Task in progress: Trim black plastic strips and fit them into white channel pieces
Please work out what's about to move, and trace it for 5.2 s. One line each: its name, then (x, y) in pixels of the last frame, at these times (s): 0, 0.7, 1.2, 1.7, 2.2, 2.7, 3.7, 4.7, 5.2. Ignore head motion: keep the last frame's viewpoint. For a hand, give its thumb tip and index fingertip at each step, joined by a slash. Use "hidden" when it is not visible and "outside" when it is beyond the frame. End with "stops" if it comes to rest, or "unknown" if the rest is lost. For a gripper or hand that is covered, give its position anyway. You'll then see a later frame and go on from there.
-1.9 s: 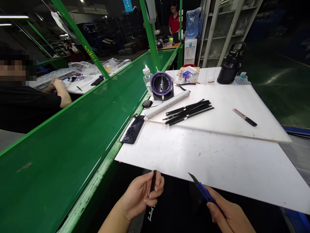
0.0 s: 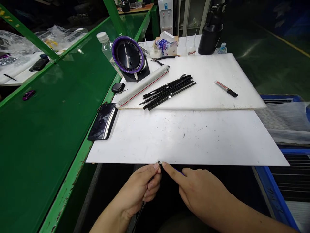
right hand: (184, 184)/(165, 163) (184, 186)/(164, 164) (183, 187)/(164, 165) (183, 188)/(164, 166) (182, 189)/(164, 166) (181, 189)/(164, 166) (183, 192)/(164, 166) (182, 188)/(165, 164) (183, 191)/(164, 166)

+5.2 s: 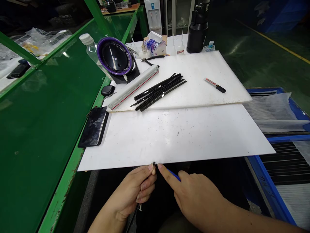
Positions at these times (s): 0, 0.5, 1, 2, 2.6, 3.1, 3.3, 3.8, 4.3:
blue utility knife: (176, 177) (180, 174) (181, 172) (175, 173) stops
left hand: (155, 165)/(148, 179) (150, 167)/(158, 177) (153, 166)/(154, 176) stops
right hand: (180, 189)/(159, 166) (187, 182)/(169, 162) (188, 184)/(168, 163) (180, 185)/(160, 164) (181, 189)/(160, 166) (181, 189)/(160, 166) (183, 189)/(161, 166) (184, 189)/(162, 167) (182, 187)/(160, 164)

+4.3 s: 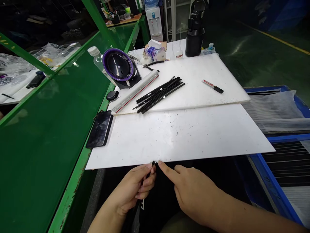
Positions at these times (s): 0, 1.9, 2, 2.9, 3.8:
black plastic strip: (142, 191) hidden (192, 183) (143, 187) (141, 187)
blue utility knife: (175, 172) (210, 126) (211, 127) hidden hidden
right hand: (181, 184)/(160, 162) (210, 130)/(211, 111) (211, 131)/(211, 111) (177, 183)/(157, 162) (176, 182)/(155, 164)

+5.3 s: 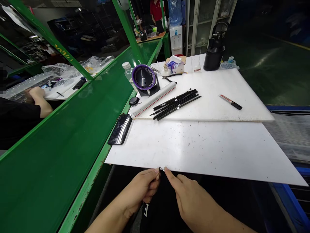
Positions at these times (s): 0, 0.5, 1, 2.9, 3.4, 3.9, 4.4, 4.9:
black plastic strip: (150, 192) (150, 190) (182, 157) (195, 101) (186, 109) (177, 119) stops
blue utility knife: hidden (199, 135) (200, 141) (202, 146) stops
white channel piece with red stripe: (154, 100) (154, 100) (154, 100) (149, 100) (143, 99) (163, 115) (175, 118) (175, 119)
left hand: (161, 169)/(156, 179) (156, 167)/(165, 175) (183, 159)/(178, 124) (128, 123)/(125, 115) (118, 112)/(119, 107) (111, 128)/(123, 124) (120, 127)/(131, 126) (124, 128)/(133, 127)
right hand: (181, 194)/(165, 170) (208, 146)/(197, 130) (211, 157)/(205, 142) (225, 96)/(224, 92) (221, 101)/(218, 99) unknown

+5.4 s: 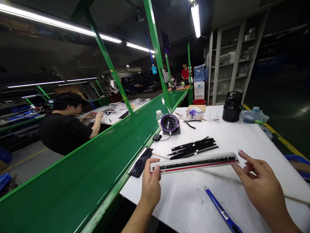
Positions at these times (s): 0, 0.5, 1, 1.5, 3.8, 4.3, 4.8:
black plastic strip: (195, 164) (210, 166) (201, 164) (201, 164) (207, 180) (226, 164) (200, 173)
white channel piece with red stripe: (195, 163) (208, 165) (199, 163) (199, 164) (203, 178) (192, 171) (184, 165)
right hand: (234, 163)/(239, 155) (242, 158)/(232, 159) (244, 160)/(234, 160) (245, 160)/(233, 159) (286, 179)/(257, 160) (244, 164)/(227, 168) (239, 160)/(236, 164)

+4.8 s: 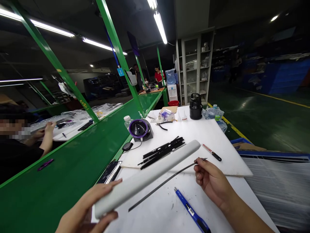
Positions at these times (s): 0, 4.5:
blue utility knife: (192, 212) (190, 150)
white channel piece with red stripe: (149, 177) (140, 149)
left hand: (113, 200)/(108, 181) (162, 156)/(163, 156)
right hand: (197, 158)/(196, 162) (190, 158)/(189, 151)

